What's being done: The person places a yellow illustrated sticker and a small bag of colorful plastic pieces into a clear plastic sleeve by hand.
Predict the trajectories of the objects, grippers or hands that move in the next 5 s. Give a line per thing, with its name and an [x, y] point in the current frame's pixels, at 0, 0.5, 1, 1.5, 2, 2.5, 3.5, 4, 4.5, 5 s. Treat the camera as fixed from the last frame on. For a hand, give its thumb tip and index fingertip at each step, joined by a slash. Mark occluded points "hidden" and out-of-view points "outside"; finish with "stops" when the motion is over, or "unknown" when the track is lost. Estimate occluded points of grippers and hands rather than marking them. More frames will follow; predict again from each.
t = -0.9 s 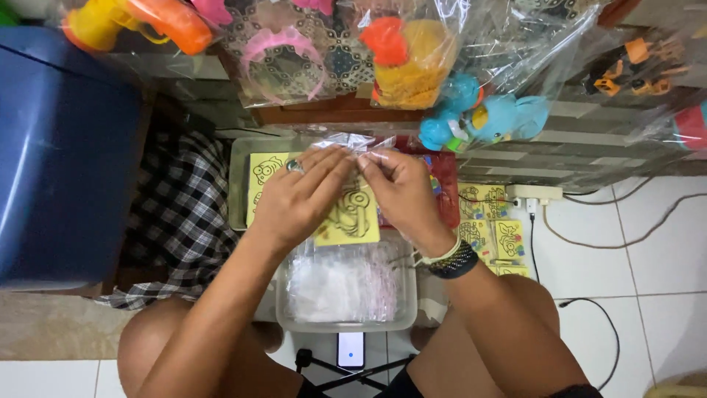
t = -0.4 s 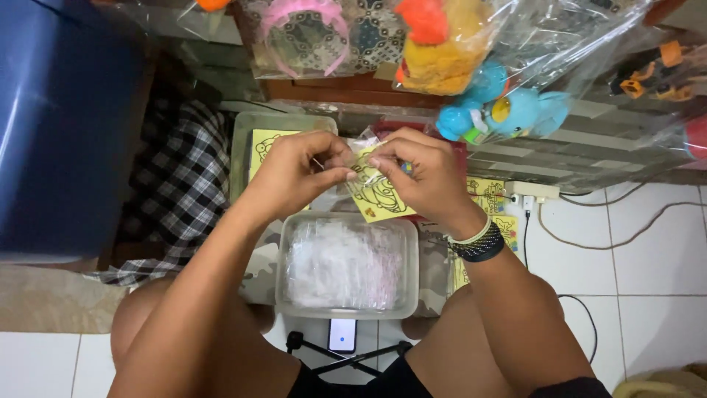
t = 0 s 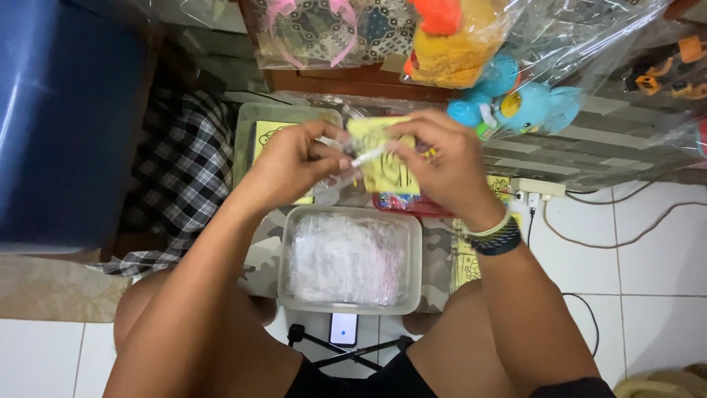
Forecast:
yellow sticker card with car drawing: [384, 156] [441, 92] [427, 93] [370, 157] [349, 186] [346, 148] [324, 128] [319, 128] [319, 132] [332, 148]
clear plastic sleeve: [345, 171] [368, 164] [370, 174] [364, 119] [357, 130] [360, 120] [332, 90] [327, 95] [326, 95] [343, 112]
small bag of colorful plastic pieces: [430, 153] hidden hidden hidden hidden hidden hidden [358, 177] [375, 234] [361, 240]
left hand: [340, 170]/[348, 144] [359, 167]/[365, 150] [363, 173]/[378, 153] [362, 170]/[362, 167] [363, 170]/[369, 157] [335, 152]/[343, 133] [316, 131]/[318, 108] [313, 128]/[315, 110] [314, 132]/[316, 115] [330, 146]/[328, 137]
right hand: [397, 140]/[394, 134] [494, 104]/[516, 89] [474, 104]/[495, 84] [406, 135]/[411, 122] [372, 180]/[371, 158] [407, 128]/[408, 125] [376, 201]/[357, 195] [374, 187]/[368, 185] [385, 222]/[376, 219] [398, 195]/[393, 185]

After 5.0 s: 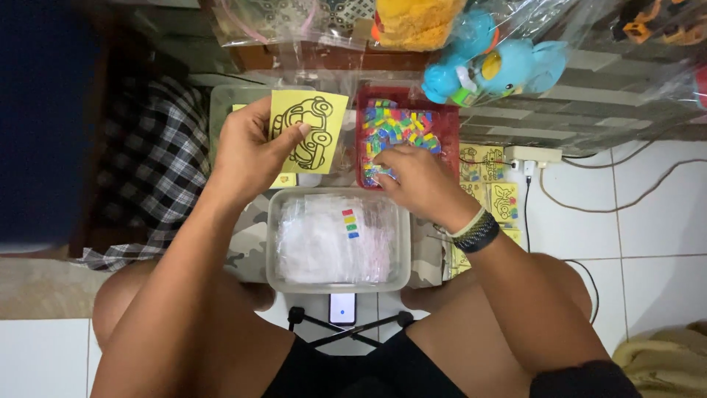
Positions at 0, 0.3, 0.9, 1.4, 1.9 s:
yellow sticker card with car drawing: [307, 130] [293, 124] [300, 126] [330, 150] [341, 162]
clear plastic sleeve: [315, 92] [299, 84] [303, 84] [345, 126] [350, 139]
small bag of colorful plastic pieces: [350, 223] [350, 223] [383, 174] [428, 104] [414, 121]
left hand: [304, 129]/[301, 119] [296, 126]/[293, 115] [298, 128]/[295, 112] [317, 154]/[319, 144] [328, 164]/[328, 146]
right hand: [384, 176]/[378, 165] [371, 197]/[367, 195] [358, 231]/[347, 217] [430, 112]/[444, 91] [415, 135]/[423, 131]

